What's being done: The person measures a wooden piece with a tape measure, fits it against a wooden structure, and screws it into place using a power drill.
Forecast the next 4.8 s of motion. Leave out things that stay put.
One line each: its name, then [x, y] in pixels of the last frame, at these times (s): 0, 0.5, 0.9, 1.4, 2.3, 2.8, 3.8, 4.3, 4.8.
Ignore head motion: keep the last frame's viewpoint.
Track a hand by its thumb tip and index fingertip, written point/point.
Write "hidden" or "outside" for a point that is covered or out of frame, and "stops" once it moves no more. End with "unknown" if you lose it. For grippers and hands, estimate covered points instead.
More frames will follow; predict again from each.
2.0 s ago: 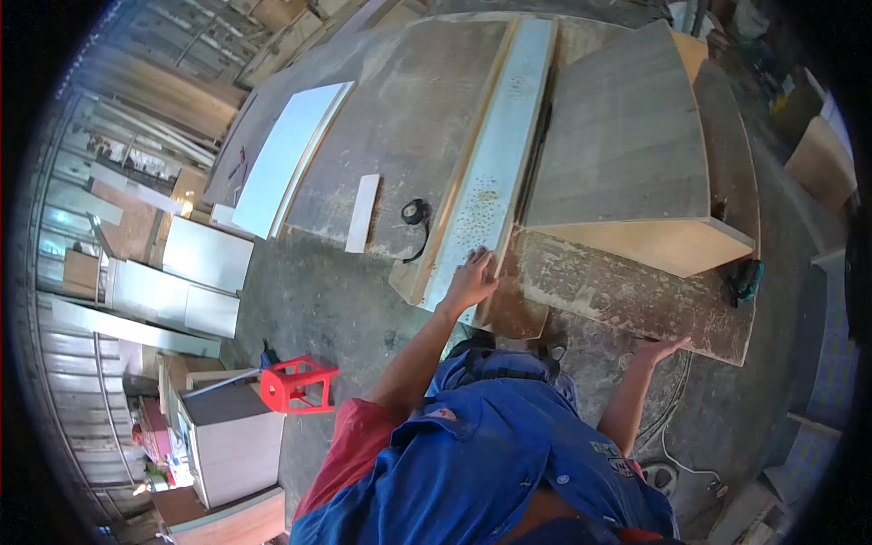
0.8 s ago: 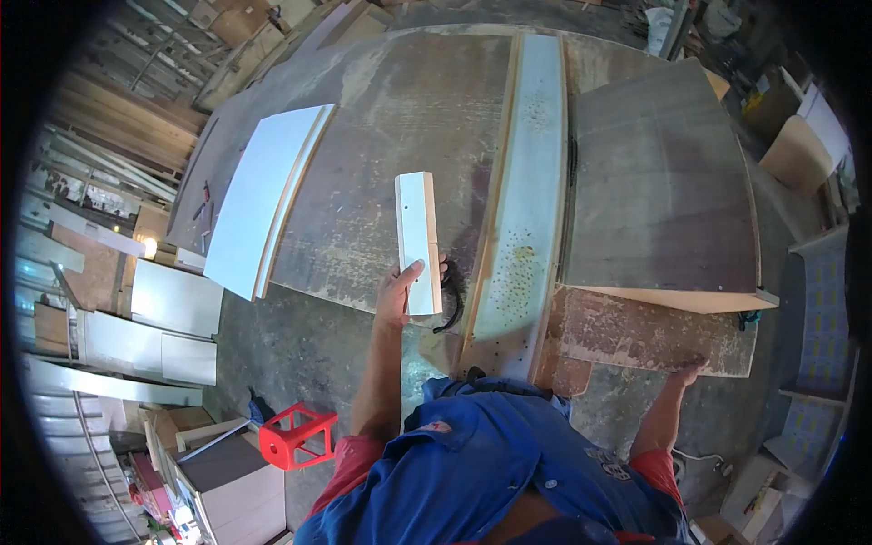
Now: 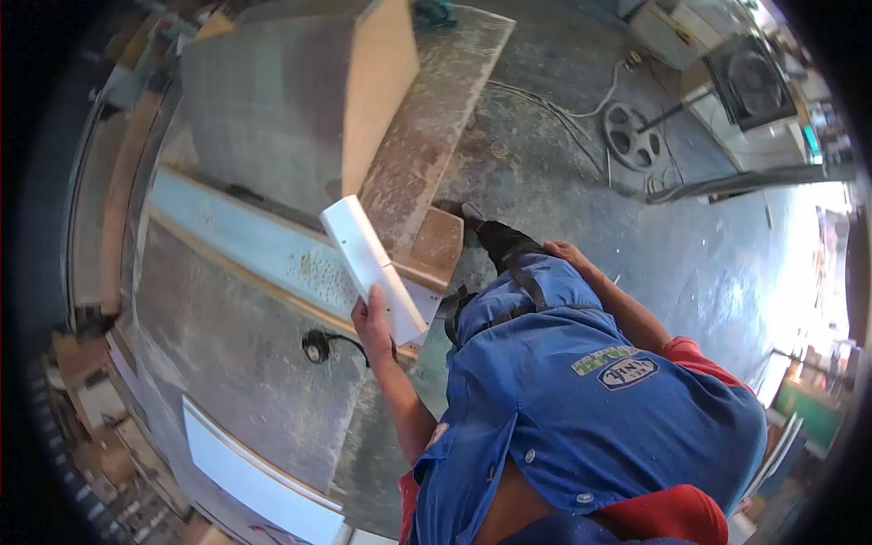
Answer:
long white laminated strip with holes: [373, 270] [551, 135] [583, 79] [526, 2] outside hidden hidden hidden hidden
left hand: [371, 282]/[381, 279] [556, 170]/[544, 163] [575, 103]/[561, 99] outside outside outside [225, 27]/[218, 33] [211, 57]/[201, 67] [178, 93]/[173, 101]
right hand: [542, 238]/[537, 246] [592, 174]/[575, 180] [601, 94]/[592, 107] [665, 178]/[660, 186] outside outside [294, 6]/[297, 7] [251, 21]/[253, 19] [174, 114]/[177, 114]

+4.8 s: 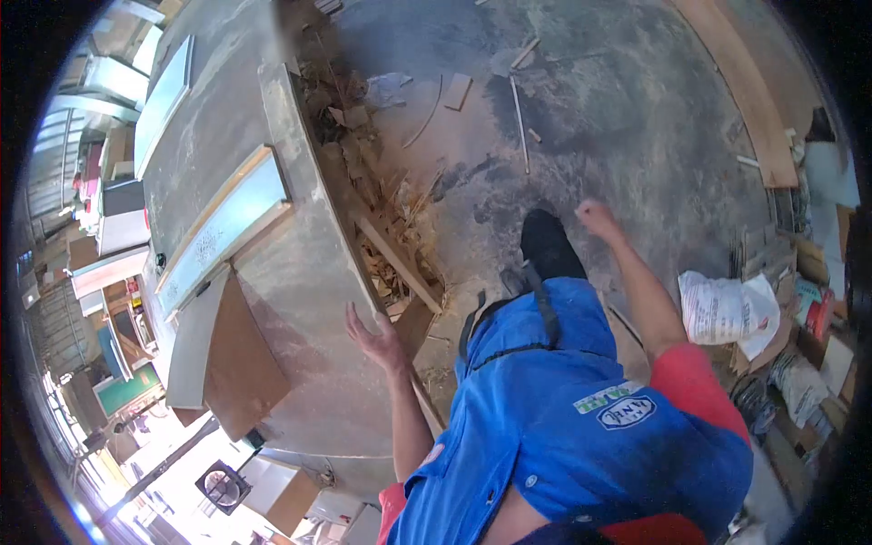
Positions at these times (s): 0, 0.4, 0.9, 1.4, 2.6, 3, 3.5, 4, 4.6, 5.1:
short white-faced plywood block: [458, 91] [458, 91] [458, 91] [427, 104] [440, 503] outside [385, 541] [311, 527] [224, 466] [172, 408]
left hand: [379, 311]/[350, 300] [346, 218]/[306, 225] [339, 236]/[308, 265] [357, 236]/[337, 250] [508, 474]/[506, 471] [566, 479]/[565, 473] [438, 544]/[438, 539] [324, 527]/[323, 519] [226, 474]/[225, 462] [176, 415]/[175, 402]
right hand: [576, 208]/[579, 210] [493, 106]/[490, 101] [459, 88]/[450, 84] [439, 92]/[429, 107] [446, 499]/[443, 492] outside [382, 540]/[387, 535] [309, 528]/[315, 522] [229, 472]/[228, 463] [177, 419]/[175, 406]

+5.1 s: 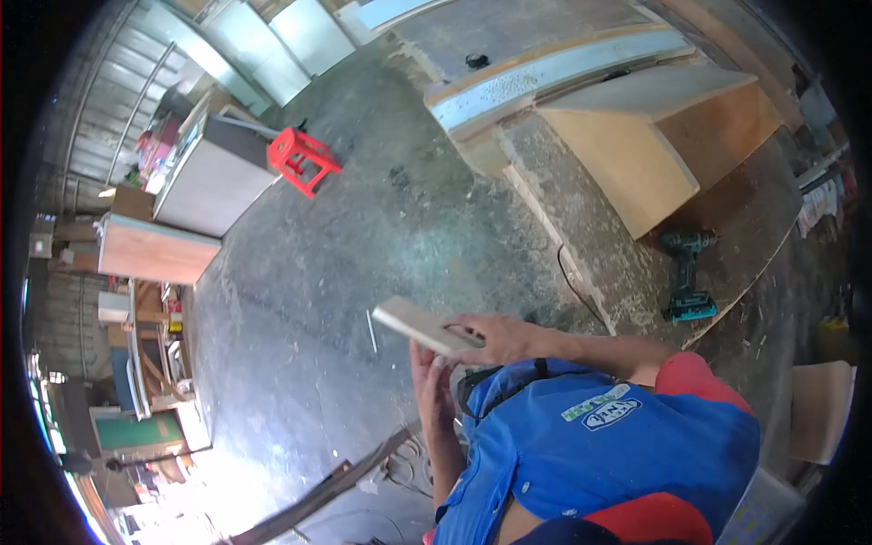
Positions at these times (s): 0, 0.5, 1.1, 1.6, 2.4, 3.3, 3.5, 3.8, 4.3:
short white-faced plywood block: [426, 330] [377, 175] [433, 96] [457, 100] [466, 85] [577, 79] [572, 76] [576, 81] [584, 77]
left hand: [442, 354]/[419, 328] [374, 177]/[376, 167] [426, 96]/[434, 88] [450, 99]/[459, 93] [459, 88]/[473, 79] [547, 101]/[558, 76] [545, 101]/[557, 75] [545, 102]/[557, 75] [545, 107]/[564, 80]
right hand: [460, 355]/[447, 321] [489, 213]/[489, 212] [620, 316]/[627, 310] [618, 285]/[615, 299] [610, 282]/[610, 290] [569, 88]/[593, 80] [556, 92]/[575, 79] [560, 97]/[573, 83] [567, 91]/[575, 85]

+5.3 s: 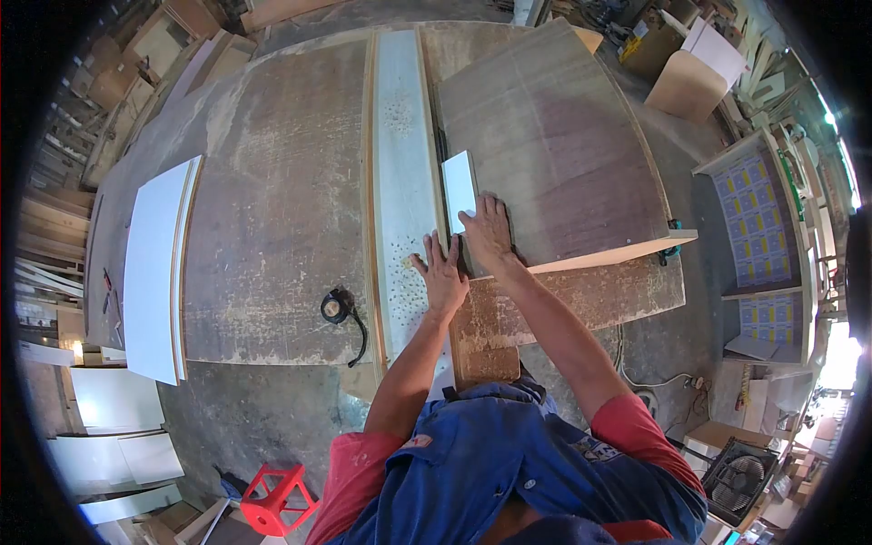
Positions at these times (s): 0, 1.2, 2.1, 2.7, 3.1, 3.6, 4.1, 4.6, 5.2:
short white-faced plywood block: [459, 192] [460, 192] [474, 232] [576, 324] [612, 359] [613, 365] [479, 351] [415, 349] [409, 345]
left hand: [461, 270]/[454, 231] [459, 267]/[439, 224] [457, 267]/[426, 229] [548, 336]/[553, 312] [587, 366]/[598, 343] [589, 369]/[595, 344] [486, 315]/[472, 285] [395, 312]/[388, 305] [345, 304]/[322, 282]
right hand: [468, 219]/[468, 212] [466, 170]/[467, 151] [490, 206]/[494, 185] [584, 285]/[587, 257] [601, 318]/[602, 287] [599, 330]/[596, 298] [521, 338]/[528, 310] [650, 315]/[637, 308] [626, 306]/[617, 303]

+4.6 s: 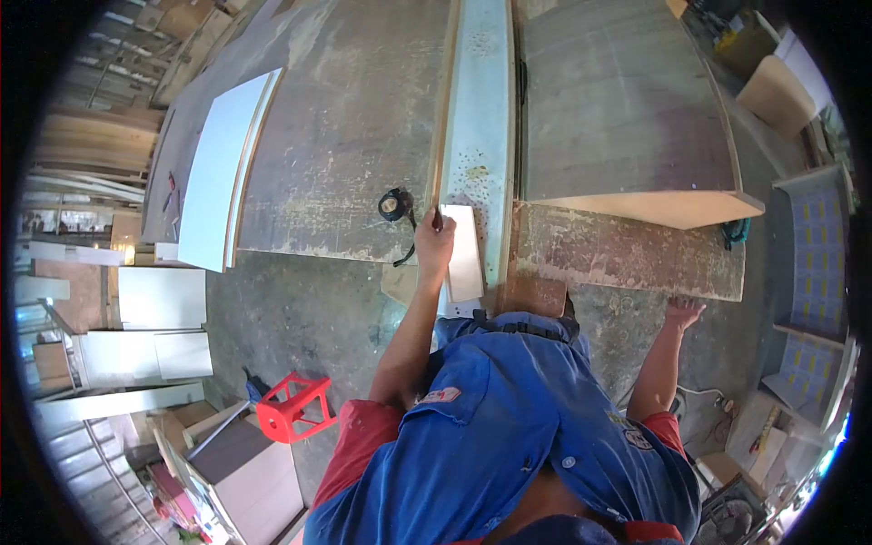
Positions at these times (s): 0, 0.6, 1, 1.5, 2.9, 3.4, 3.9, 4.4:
short white-faced plywood block: [462, 252] [457, 247] [457, 247] [457, 247] [470, 238] [478, 258] [495, 254] [465, 279]
black tape measure with yellow blade: [394, 206] [394, 201] [483, 253] [524, 310] [585, 302] [583, 297] [589, 292] [624, 265]
left hand: [450, 217]/[446, 210] [404, 208]/[385, 183] [501, 270]/[496, 237] [502, 315]/[509, 285] [483, 259]/[457, 222] [472, 234]/[463, 226] [506, 235]/[501, 202] [477, 238]/[470, 196]
right hand: [705, 298]/[693, 289] [683, 280]/[675, 276] [609, 257]/[589, 250] [528, 303]/[515, 289] [581, 292]/[580, 286] [577, 288]/[577, 282] [583, 284]/[584, 276] [607, 260]/[606, 243]

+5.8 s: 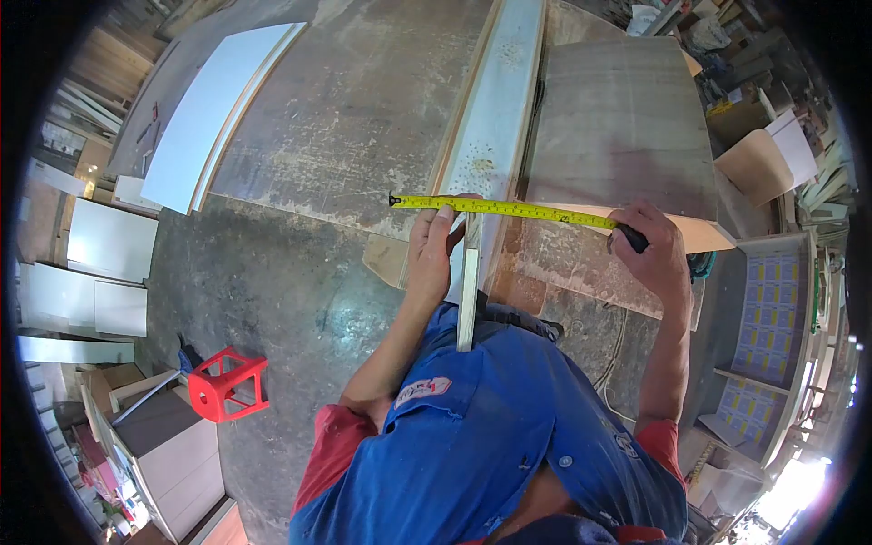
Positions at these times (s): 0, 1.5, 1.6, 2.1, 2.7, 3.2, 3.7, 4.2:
short white-faced plywood block: [469, 277] [467, 273] [468, 272] [471, 268] [412, 208] [402, 187] [380, 187] [380, 187]
black tape measure with yellow blade: [631, 237] [626, 228] [625, 227] [618, 231] [577, 257] [565, 257] stops
left hand: [441, 204]/[462, 196] [447, 202]/[473, 194] [447, 203]/[472, 193] [448, 201]/[468, 194] [429, 174]/[415, 149] [407, 161]/[403, 134] [529, 140]/[518, 104] [527, 139]/[521, 104]
right hand: [622, 232]/[618, 213] [614, 221]/[610, 205] [613, 220]/[610, 205] [610, 223]/[608, 208] [571, 252]/[587, 225] [561, 258]/[579, 239] [737, 125]/[738, 125] [720, 93]/[719, 109]

